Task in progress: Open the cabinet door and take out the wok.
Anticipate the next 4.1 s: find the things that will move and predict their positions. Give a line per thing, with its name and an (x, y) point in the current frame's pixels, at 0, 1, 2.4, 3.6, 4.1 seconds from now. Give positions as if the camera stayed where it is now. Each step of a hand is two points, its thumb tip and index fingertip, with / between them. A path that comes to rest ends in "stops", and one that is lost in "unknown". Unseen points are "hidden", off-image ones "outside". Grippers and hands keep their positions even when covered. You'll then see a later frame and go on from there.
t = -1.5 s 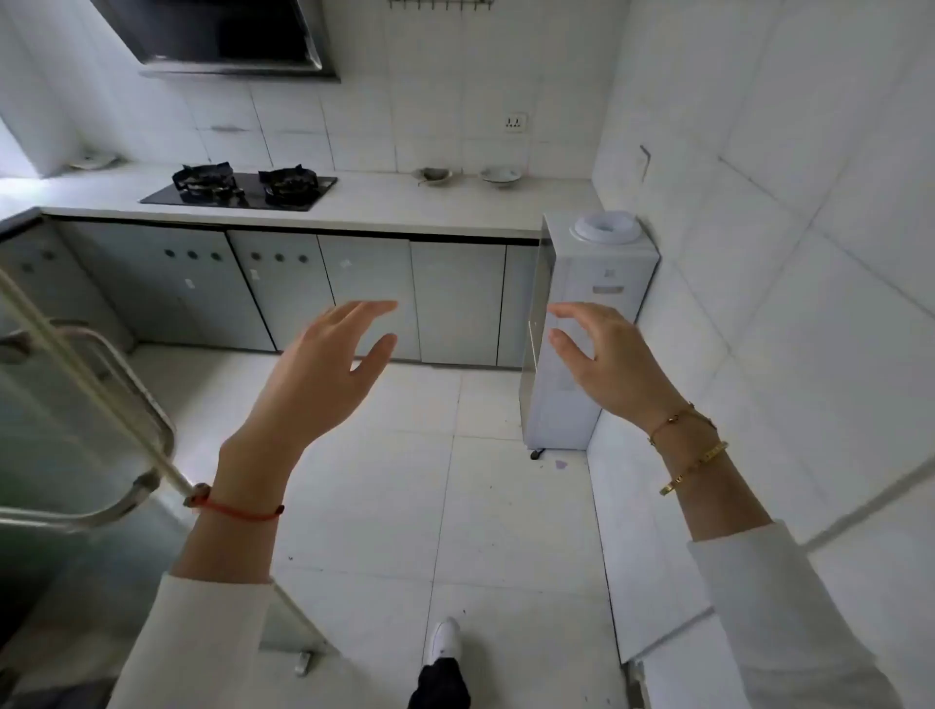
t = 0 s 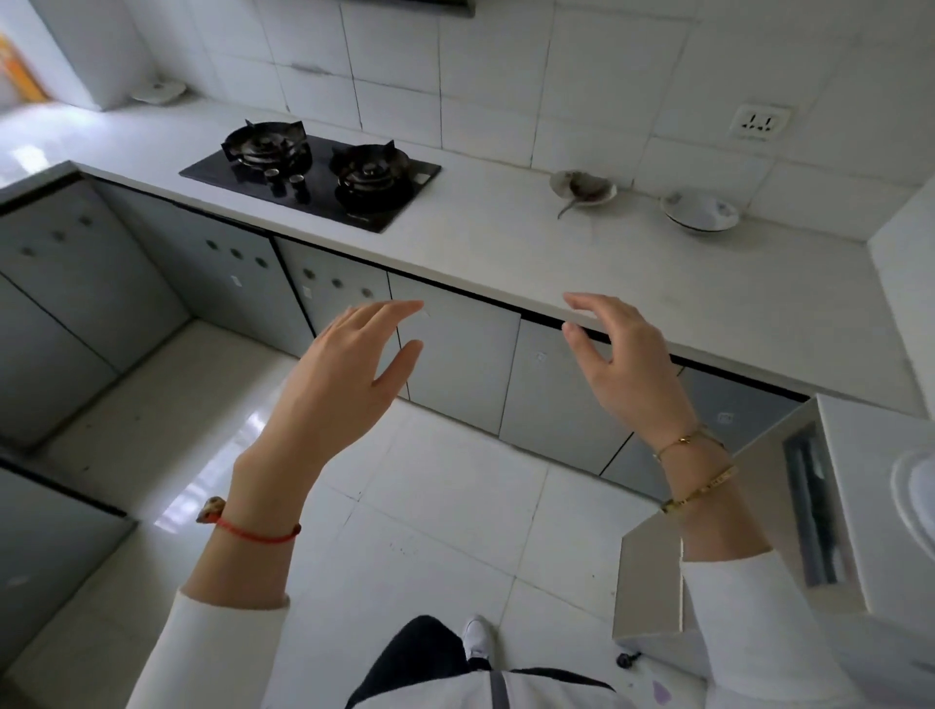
left hand: (419, 345)/(418, 301) (443, 168)/(455, 156) (450, 268)/(462, 259) (480, 355)/(486, 339) (506, 351)/(509, 331)
right hand: (568, 325)/(565, 297) (518, 186)/(527, 180) (510, 285)/(519, 281) (516, 349)/(522, 343) (521, 320)/(519, 321)

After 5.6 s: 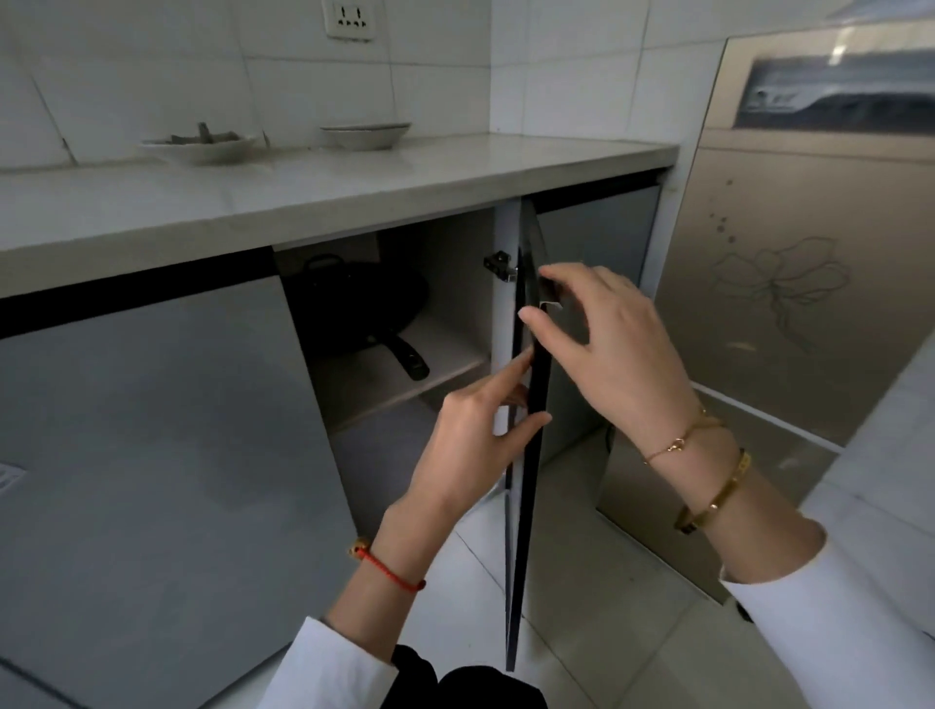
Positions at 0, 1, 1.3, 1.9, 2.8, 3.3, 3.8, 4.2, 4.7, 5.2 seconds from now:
grey cabinet door with black trim: (526, 431) (602, 401) (608, 393) (609, 386) (602, 401) (635, 381) stops
left hand: (549, 413)/(533, 341) (748, 393)/(742, 311) (754, 378)/(749, 299) (749, 371)/(751, 295) (709, 364)/(701, 295) (519, 372)/(501, 317) (391, 348)/(369, 331) (373, 334)/(381, 344) (379, 328)/(395, 334) (380, 336)/(390, 343)
right hand: (527, 305)/(546, 263) (800, 284)/(779, 242) (818, 279)/(800, 230) (842, 284)/(800, 221) (779, 282)/(775, 224) (572, 313)/(568, 275) (435, 329)/(435, 310) (402, 332)/(409, 334) (377, 336)/(382, 350) (379, 340)/(380, 354)

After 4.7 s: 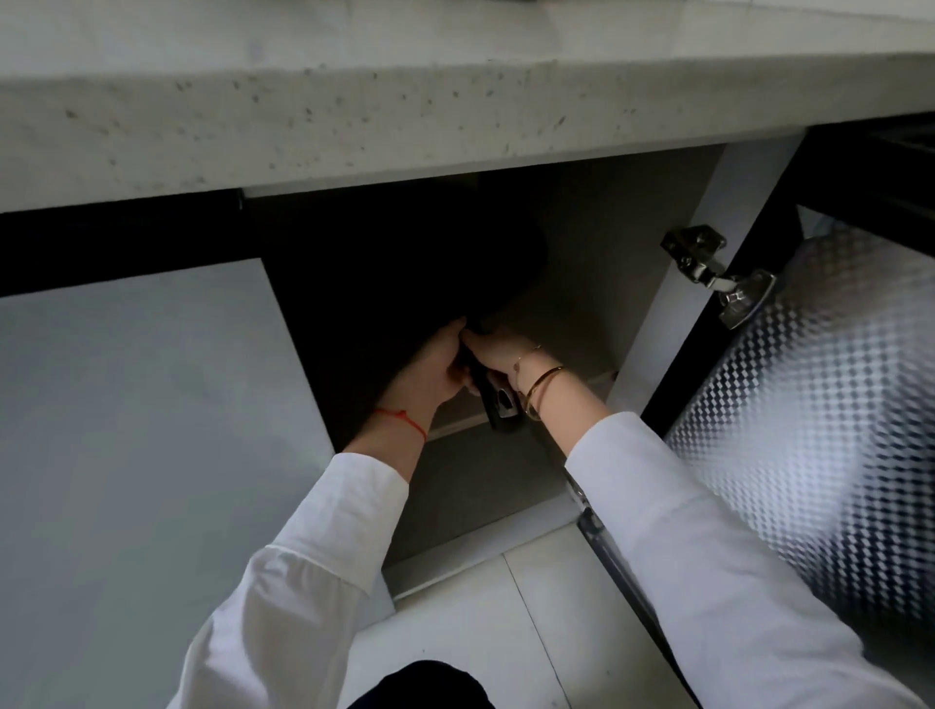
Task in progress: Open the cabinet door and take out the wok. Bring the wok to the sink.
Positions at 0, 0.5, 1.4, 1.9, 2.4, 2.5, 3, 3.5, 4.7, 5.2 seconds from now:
left hand: (464, 318)/(486, 330) (463, 333)/(477, 352) (540, 471)/(580, 486) outside unknown
right hand: (458, 331)/(462, 355) (460, 340)/(458, 363) (527, 484)/(530, 516) outside unknown

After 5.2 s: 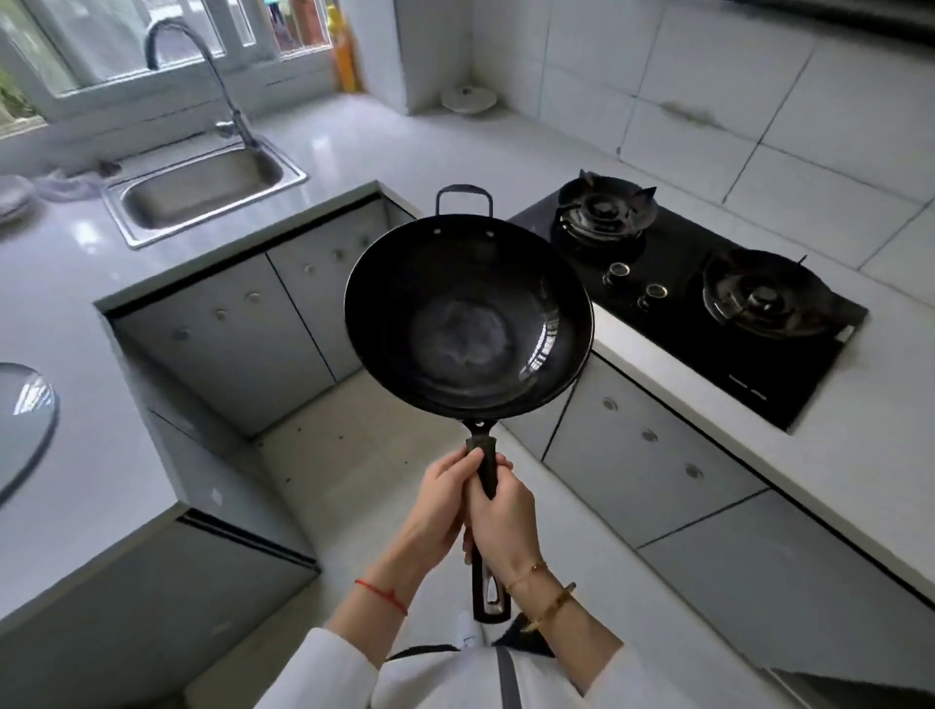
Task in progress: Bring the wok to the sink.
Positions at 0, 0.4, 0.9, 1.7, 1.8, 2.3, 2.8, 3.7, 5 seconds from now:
black wok with long handle: (469, 317) (417, 265) (414, 172) (469, 133) (476, 135) (498, 155) (496, 161) (493, 157) (483, 138)
left hand: (482, 456)/(504, 462) (429, 348)/(448, 355) (423, 213)/(433, 219) (425, 141)/(435, 150) (424, 137)/(433, 148) (426, 142)/(431, 152) (428, 151)/(435, 164) (428, 157)/(435, 169) (414, 116)/(427, 106)
right hand: (470, 466)/(465, 478) (424, 360)/(419, 371) (417, 217)/(412, 224) (421, 141)/(422, 148) (418, 138)/(420, 144) (421, 144)/(427, 153) (423, 154)/(430, 164) (424, 162)/(430, 174) (442, 127)/(456, 131)

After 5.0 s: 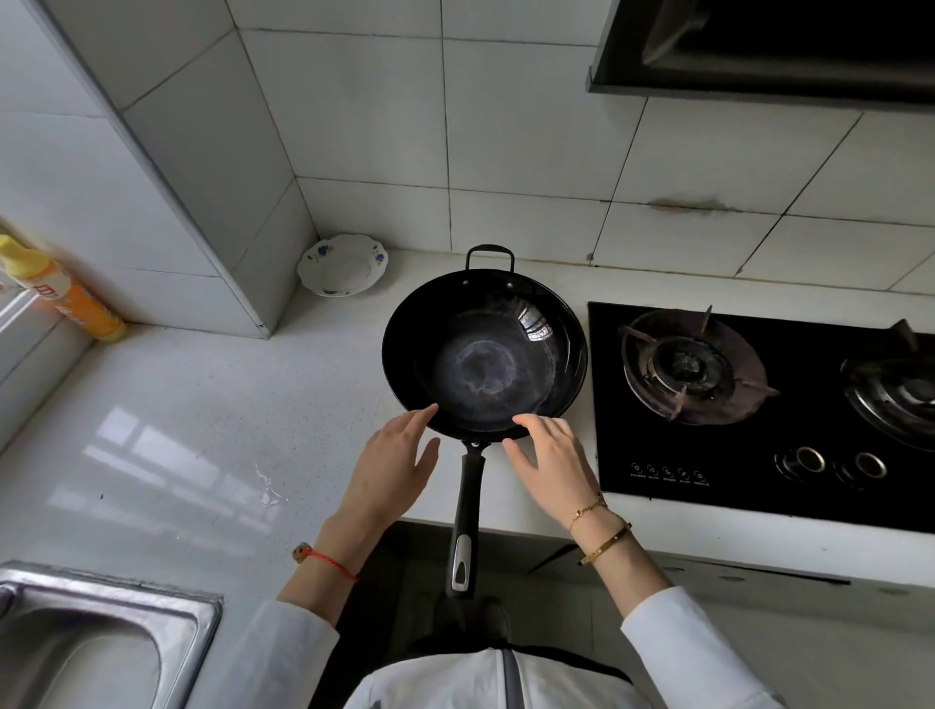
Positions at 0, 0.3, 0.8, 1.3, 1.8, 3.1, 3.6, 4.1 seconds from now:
black wok with long handle: (485, 355) (485, 355) (485, 355) (485, 355) (485, 355) (480, 355) (453, 341) (376, 370)
left hand: (437, 437)/(433, 398) (443, 468)/(435, 431) (439, 479)/(429, 439) (424, 481)/(421, 444) (424, 476)/(423, 445) (478, 469)/(489, 481) (472, 467)/(485, 477) (454, 491)/(470, 495)
right hand: (509, 436)/(516, 416) (529, 464)/(534, 438) (529, 478)/(535, 456) (502, 484)/(512, 461) (497, 481)/(514, 462) (462, 487)/(461, 491) (453, 488)/(456, 489) (445, 520)/(440, 520)

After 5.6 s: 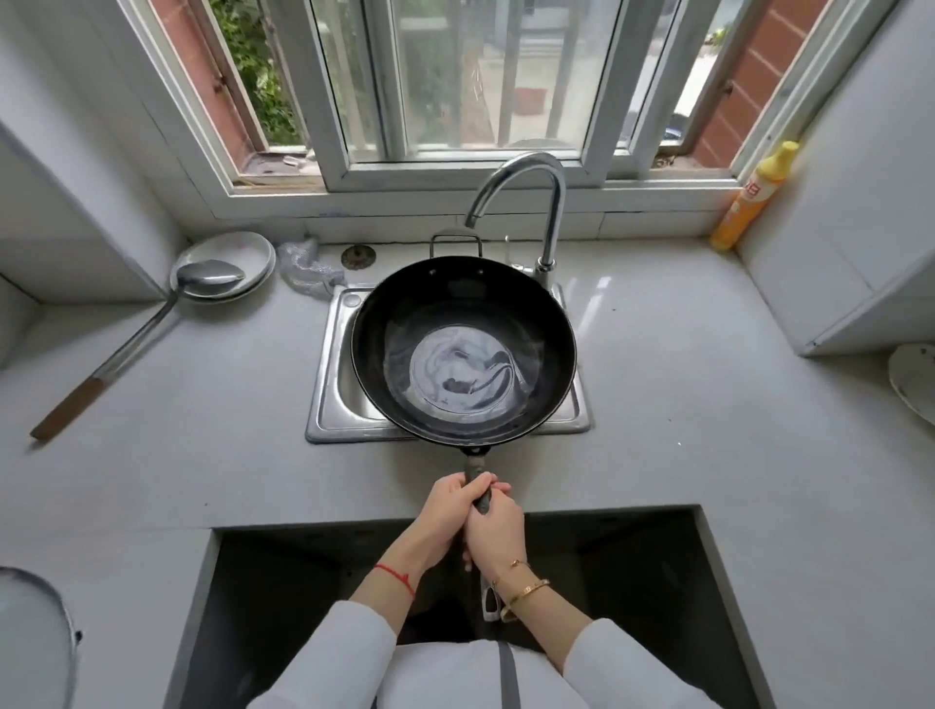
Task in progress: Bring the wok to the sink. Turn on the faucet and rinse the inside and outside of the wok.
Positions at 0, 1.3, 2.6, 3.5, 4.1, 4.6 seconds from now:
black wok with long handle: (463, 351) (433, 333) (443, 329) (444, 327) (436, 335) (429, 335)
left hand: (489, 474)/(498, 480) (448, 448)/(457, 452) stops
right hand: (467, 494)/(458, 509) (428, 463)/(435, 477) (505, 253)/(501, 234) (504, 258)/(500, 249) (459, 440)/(470, 450) (426, 470)/(425, 489)

